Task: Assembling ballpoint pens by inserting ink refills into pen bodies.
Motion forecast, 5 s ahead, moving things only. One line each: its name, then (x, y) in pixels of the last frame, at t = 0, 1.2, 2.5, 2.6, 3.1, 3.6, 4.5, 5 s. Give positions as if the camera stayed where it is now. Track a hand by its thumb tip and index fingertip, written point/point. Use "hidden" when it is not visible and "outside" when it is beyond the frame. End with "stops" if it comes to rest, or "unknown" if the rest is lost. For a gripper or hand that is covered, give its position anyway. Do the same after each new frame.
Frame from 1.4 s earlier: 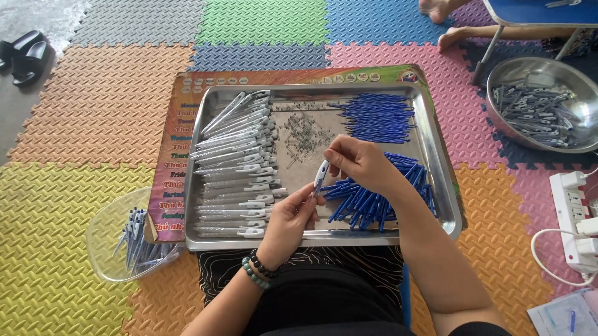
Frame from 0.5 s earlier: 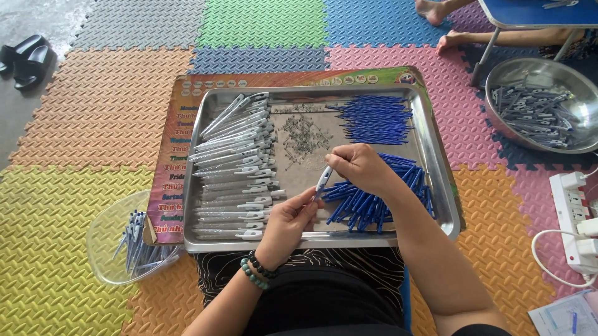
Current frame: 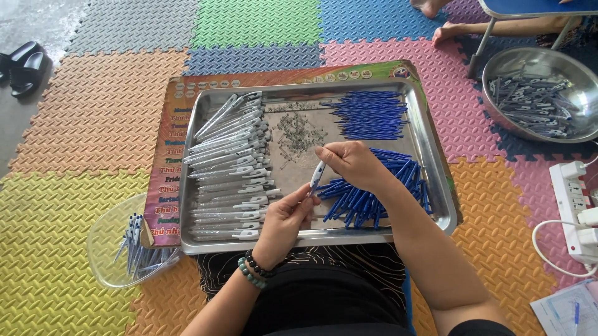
clear pen body with white clip: hidden hidden (313, 183) (313, 183) (311, 182) (323, 197) (312, 185) (320, 187)
left hand: (308, 201)/(311, 182) (211, 186)/(217, 171) (309, 194)/(313, 181) (307, 194)/(313, 181) (307, 196)/(312, 183) (316, 210)/(325, 199) (306, 207)/(312, 185) (309, 208)/(315, 186)
right hand: (323, 147)/(329, 172) (300, 165)/(303, 162) (319, 156)/(317, 146) (322, 157)/(320, 147) (327, 153)/(321, 152) (371, 147)/(369, 145) (360, 149)/(353, 144) (350, 134)/(338, 138)

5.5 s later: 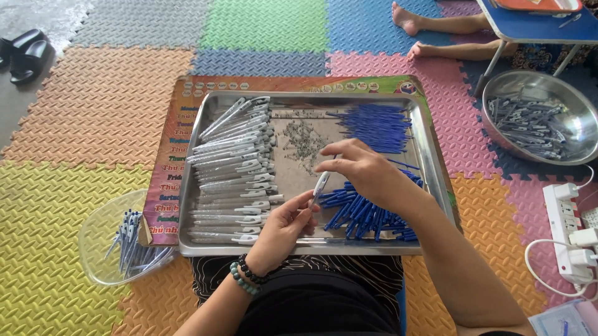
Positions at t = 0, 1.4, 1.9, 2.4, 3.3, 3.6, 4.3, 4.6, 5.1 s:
blue pen plunger: hidden (331, 146) (330, 161) (338, 161) (338, 161) (336, 163) (330, 165) stops
right hand: (339, 166)/(318, 168) (339, 152)/(333, 147) (340, 150)/(334, 152) (336, 162)/(338, 145) (344, 151)/(343, 141) (340, 155)/(341, 143) (334, 163)/(333, 152) (333, 162)/(330, 159) (330, 164)/(329, 162)

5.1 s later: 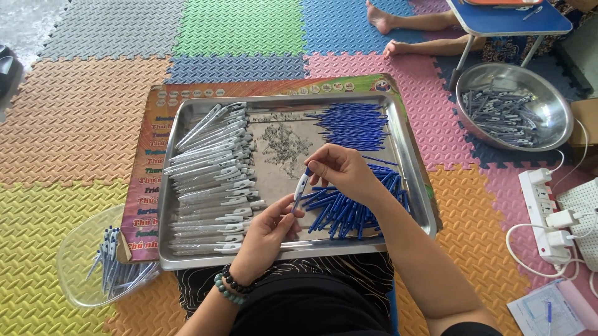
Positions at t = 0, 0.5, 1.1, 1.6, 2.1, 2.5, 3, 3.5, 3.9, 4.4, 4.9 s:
clear pen body with white clip: (298, 194) (298, 195) (298, 194) (297, 193) (299, 194) (299, 193) (299, 191) (94, 196) hidden hidden hidden
blue pen plunger: (308, 171) (307, 170) (308, 170) (308, 169) (306, 171) (307, 171) (307, 170) (97, 170) hidden hidden hidden
left hand: (291, 219)/(297, 195) (291, 220)/(296, 196) (292, 220)/(297, 196) (291, 217)/(296, 194) (290, 216)/(294, 192) (290, 216)/(294, 192) (290, 215)/(295, 191) (95, 232)/(88, 210) (90, 234)/(70, 220) (242, 237)/(242, 226) (222, 232)/(228, 219)
right hand: (311, 168)/(309, 166) (312, 168)/(306, 162) (312, 168)/(307, 162) (312, 164)/(307, 161) (312, 166)/(306, 168) (312, 167)/(305, 168) (313, 168)/(304, 166) (355, 139)/(355, 138) (343, 144)/(341, 141) (304, 172)/(306, 170) (316, 160)/(314, 153)

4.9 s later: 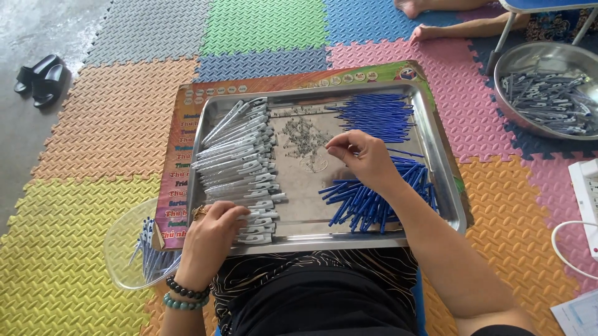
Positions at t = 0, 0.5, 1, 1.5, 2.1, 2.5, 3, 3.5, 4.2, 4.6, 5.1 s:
clear pen body with white clip: (238, 216) (313, 192) (315, 193) (311, 192) (307, 193) (313, 192) (317, 192) (318, 194) (307, 192) (312, 190) (316, 190)
small metal spring: (326, 147) (325, 158) (319, 169) hidden hidden hidden hidden hidden hidden hidden hidden
left hand: (239, 224)/(245, 212) (312, 196)/(316, 180) (313, 199)/(316, 181) (308, 200)/(311, 180) (308, 201)/(307, 178) (312, 202)/(314, 182) (315, 204)/(317, 184) (316, 205)/(319, 183) (306, 198)/(308, 177) (312, 203)/(311, 178) (314, 204)/(316, 181)
right hand: (330, 153)/(329, 147) (332, 152)/(328, 152) (324, 158)/(318, 157) (334, 148)/(329, 146) (367, 156)/(368, 155) (341, 144)/(333, 142) (335, 151)/(326, 162) (328, 163)/(316, 157) (350, 161)/(347, 157) (338, 150)/(338, 132) (336, 157)/(327, 149)

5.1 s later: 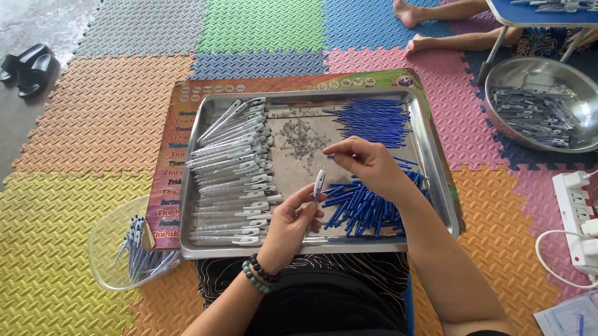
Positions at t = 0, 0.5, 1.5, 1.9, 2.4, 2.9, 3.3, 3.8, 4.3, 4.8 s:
blue pen plunger: (333, 156) (340, 170) (331, 163) (330, 167) (329, 167) (329, 168) stops
right hand: (338, 158)/(329, 151) (337, 179)/(334, 158) (333, 162)/(331, 148) (336, 161)/(332, 151) (331, 164)/(327, 155) (337, 161)/(329, 156) (331, 169)/(325, 166) (331, 169)/(330, 171) (333, 169)/(325, 167) (330, 170)/(330, 173)

